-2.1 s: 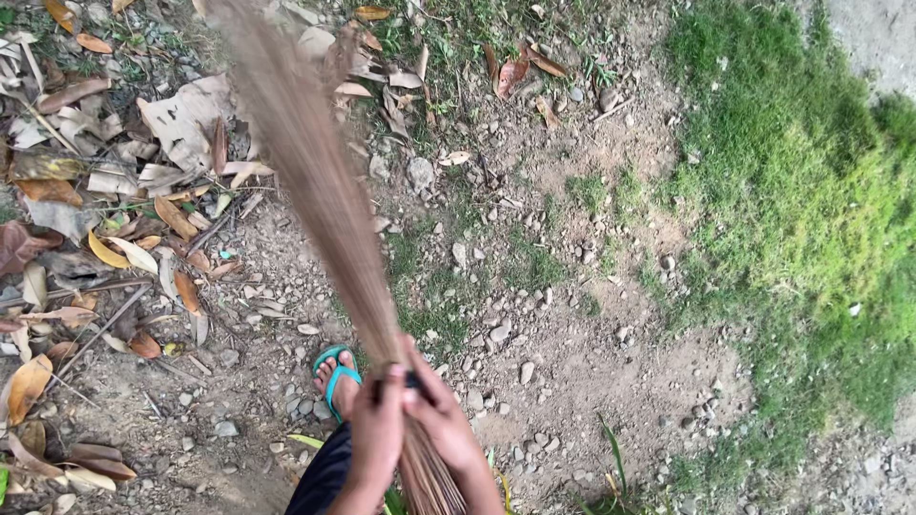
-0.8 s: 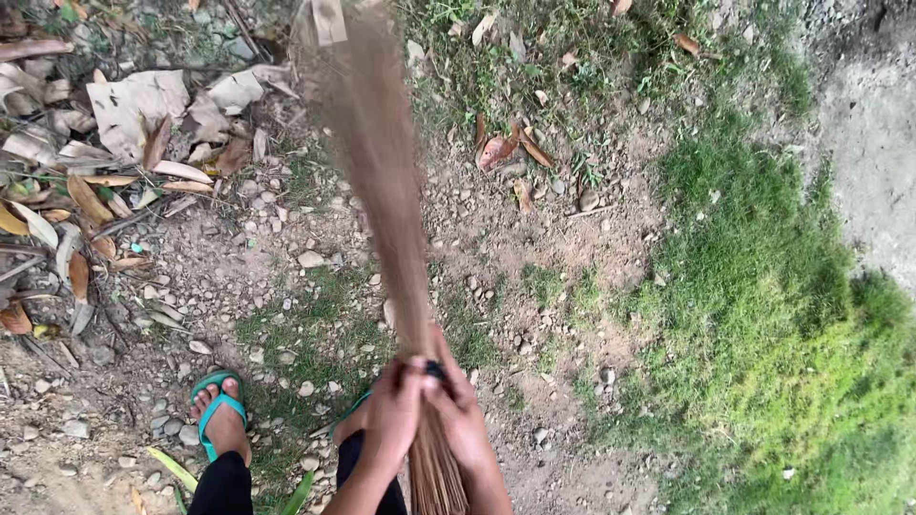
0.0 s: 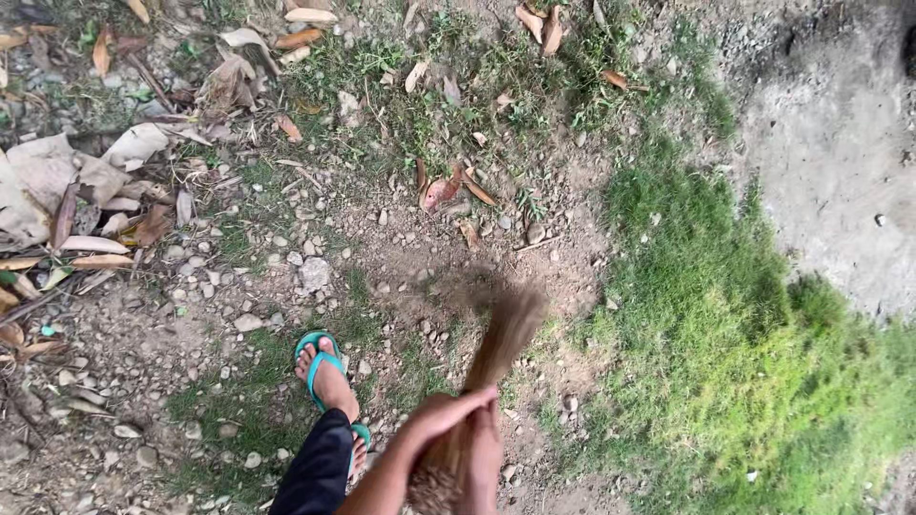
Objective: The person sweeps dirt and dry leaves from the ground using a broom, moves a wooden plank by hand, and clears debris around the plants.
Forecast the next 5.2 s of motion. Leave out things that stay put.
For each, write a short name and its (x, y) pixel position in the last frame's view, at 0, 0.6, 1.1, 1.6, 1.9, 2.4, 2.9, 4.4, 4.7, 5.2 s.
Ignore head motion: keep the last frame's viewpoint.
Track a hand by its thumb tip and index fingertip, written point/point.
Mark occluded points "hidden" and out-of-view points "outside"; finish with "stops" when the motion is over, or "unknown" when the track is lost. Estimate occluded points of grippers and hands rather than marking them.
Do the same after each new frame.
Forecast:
brown stick broom with black band: (484, 379) (557, 313) (531, 246) (462, 207) (588, 282) (664, 265) (383, 24) (664, 139) (576, 93) (644, 104)
left hand: (489, 393)/(461, 417) (456, 312)/(461, 329) (575, 322)/(552, 323) (552, 293)/(517, 286) (604, 304)/(590, 315) (685, 289)/(667, 302) (446, 113)/(445, 136) (609, 175)/(602, 176) (585, 186)/(578, 187) (650, 156)/(642, 168)
right hand: (485, 405)/(478, 395) (552, 345)/(526, 352) (549, 361)/(538, 332) (542, 305)/(528, 282) (582, 301)/(557, 304) (662, 303)/(644, 296) (493, 128)/(463, 64) (652, 161)/(640, 171) (731, 147)/(676, 143) (663, 142)/(641, 152)

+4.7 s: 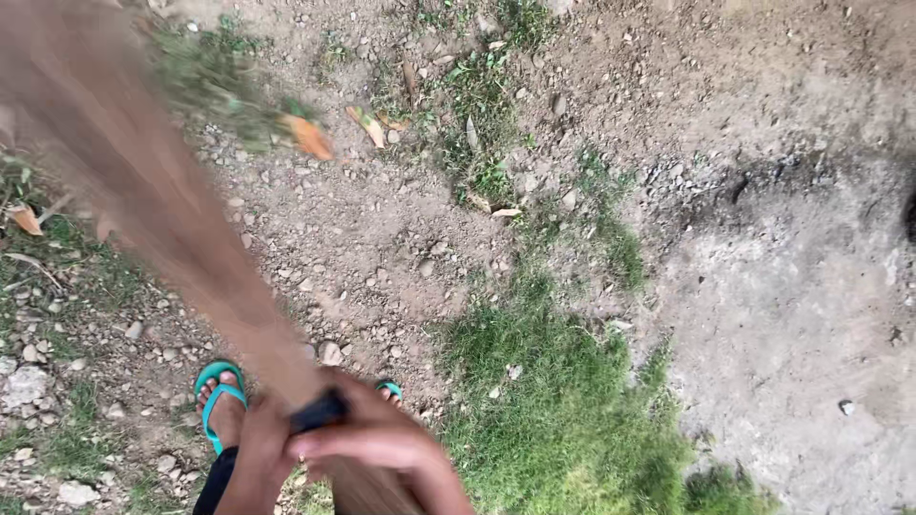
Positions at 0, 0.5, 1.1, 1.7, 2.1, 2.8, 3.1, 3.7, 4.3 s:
brown stick broom with black band: (222, 286) (393, 284) (279, 318) (461, 217) (314, 107) (490, 80) (538, 84) (586, 5) outside
left hand: (286, 378)/(299, 369) (361, 363)/(374, 365) (275, 353)/(294, 363) (292, 290)/(308, 288) (337, 229)/(336, 219) (392, 189)/(401, 199) (404, 197)/(415, 206) (406, 116)/(417, 126) (339, 35)/(358, 46)
right hand: (311, 450)/(303, 396) (385, 346)/(387, 340) (256, 357)/(252, 352) (431, 235)/(435, 242) (381, 206)/(380, 199) (547, 170)/(539, 172) (524, 118)/(522, 136) (556, 39)/(555, 55) outside

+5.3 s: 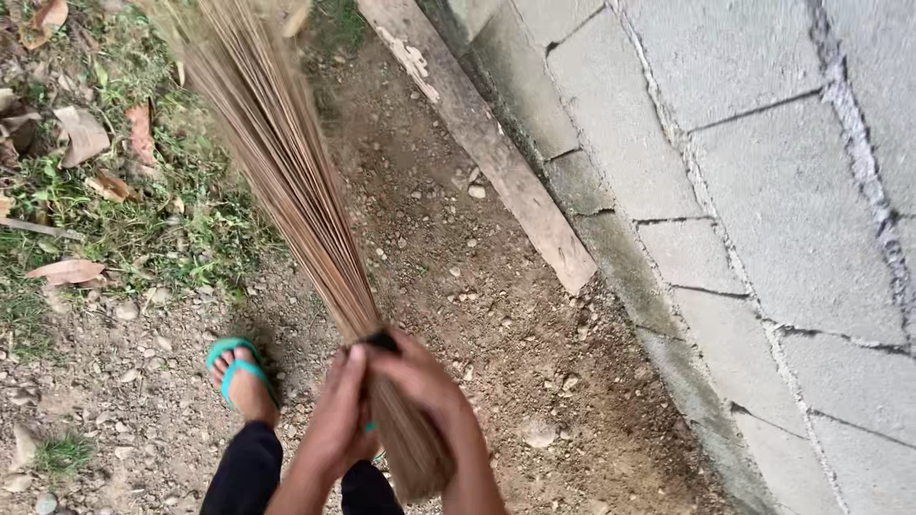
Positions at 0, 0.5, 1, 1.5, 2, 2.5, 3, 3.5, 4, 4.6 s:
brown stick broom with black band: (322, 243) (247, 227) (243, 146) (172, 107) outside outside outside outside (382, 191) (458, 225)
long wooden plank: (465, 122) (465, 122) (465, 122) (465, 122) (465, 122) (402, 46) (390, 77) (372, 137) (459, 276) (599, 336)
left hand: (351, 344)/(371, 345) (236, 256)/(240, 263) (233, 154)/(251, 183) (151, 114)/(172, 147) outside outside outside outside (425, 204)/(389, 189) (501, 281)/(476, 271)
right hand: (365, 351)/(358, 338) (262, 272)/(252, 275) (213, 152)/(216, 175) (184, 134)/(185, 152) outside (409, 44)/(427, 27) (419, 91)/(432, 80) (430, 164)/(440, 143) (554, 353)/(556, 338) (578, 325)/(587, 309)

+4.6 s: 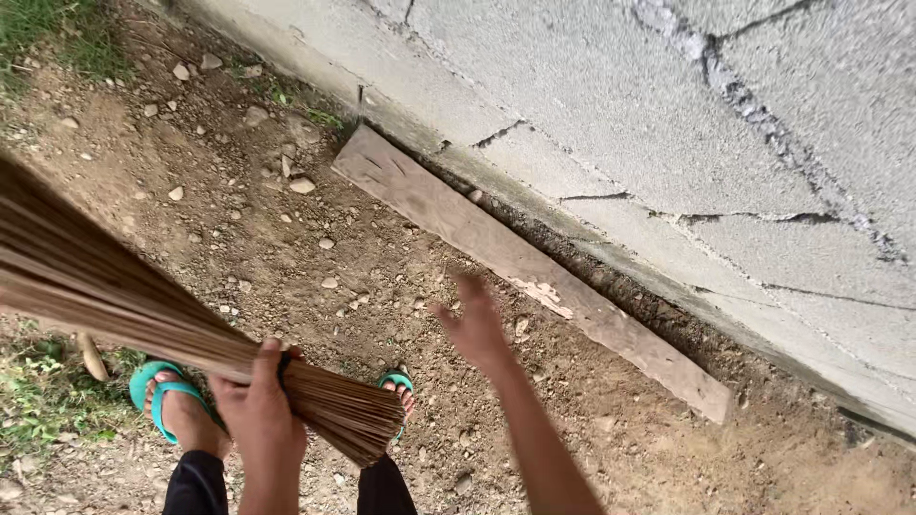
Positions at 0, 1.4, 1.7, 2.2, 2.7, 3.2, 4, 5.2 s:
brown stick broom with black band: (157, 315) (73, 260) outside outside hidden hidden outside hidden
left hand: (271, 343)/(242, 341) (25, 341)/(118, 352) outside outside outside outside outside unknown
right hand: (444, 311)/(457, 280) (84, 358)/(80, 382) outside outside unknown

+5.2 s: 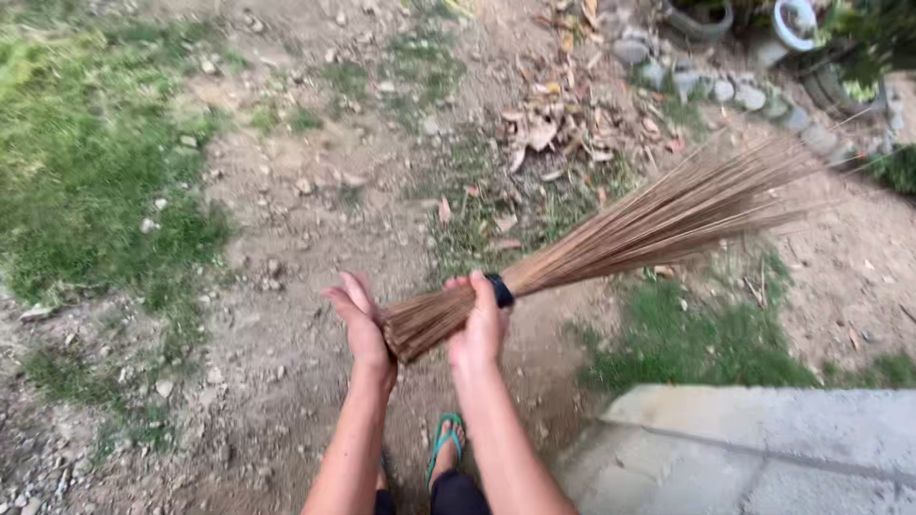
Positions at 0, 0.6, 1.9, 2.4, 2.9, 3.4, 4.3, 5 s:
brown stick broom with black band: (565, 257) (556, 280) (403, 308) (396, 308) (443, 310) (561, 310) (616, 269) (598, 331)
left hand: (317, 295)/(358, 276) (296, 277)/(302, 260) (383, 294)/(391, 305) (368, 267)/(367, 270) (398, 339)/(394, 351) (577, 337)/(573, 346) (568, 289)/(559, 298) (482, 341)/(483, 345)
right hand: (476, 272)/(484, 270) (480, 274)/(481, 278) (418, 282)/(406, 309) (428, 305)/(419, 325) (426, 341)/(436, 342) (566, 308)/(558, 310) (586, 299)/(586, 299) (613, 354)/(605, 364)

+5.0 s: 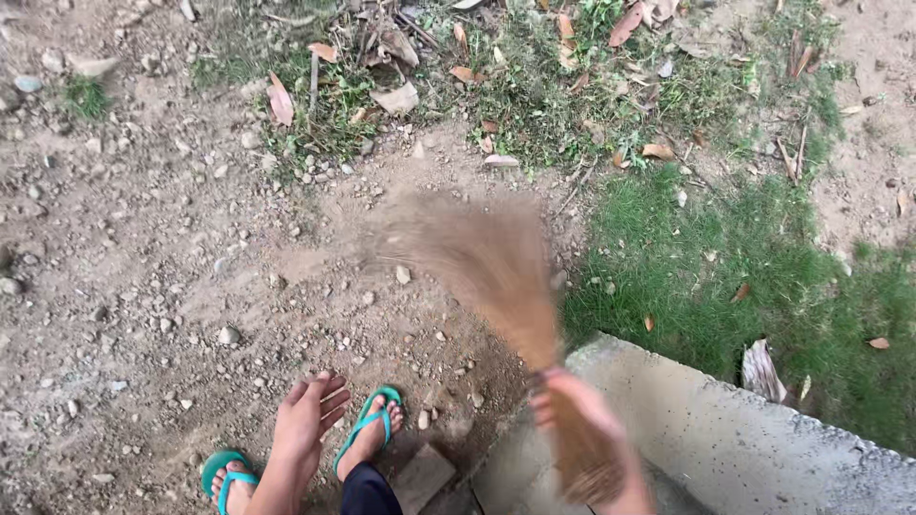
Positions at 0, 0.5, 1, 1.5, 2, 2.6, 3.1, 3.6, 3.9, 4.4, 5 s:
brown stick broom with black band: (527, 329) (264, 344) (576, 141) (164, 169) (309, 148) (681, 171) (586, 194) (475, 77) (388, 20) outside outside
left hand: (320, 379)/(331, 376) (229, 372)/(239, 365) (129, 321)/(157, 316) (38, 294)/(74, 292) (236, 185)/(247, 189) (697, 211)/(664, 171) (619, 229)/(569, 193) (410, 106)/(415, 138) (222, 75)/(247, 109) (194, 61)/(231, 84) (164, 58)/(201, 80)
right hand: (547, 382)/(537, 387) (299, 392)/(294, 412) (496, 200)/(501, 205) (175, 215)/(186, 235) (314, 216)/(305, 232) (670, 210)/(662, 211) (638, 254)/(620, 255) (468, 141)/(446, 157) (401, 51)/(387, 66) outside/(378, 20) outside

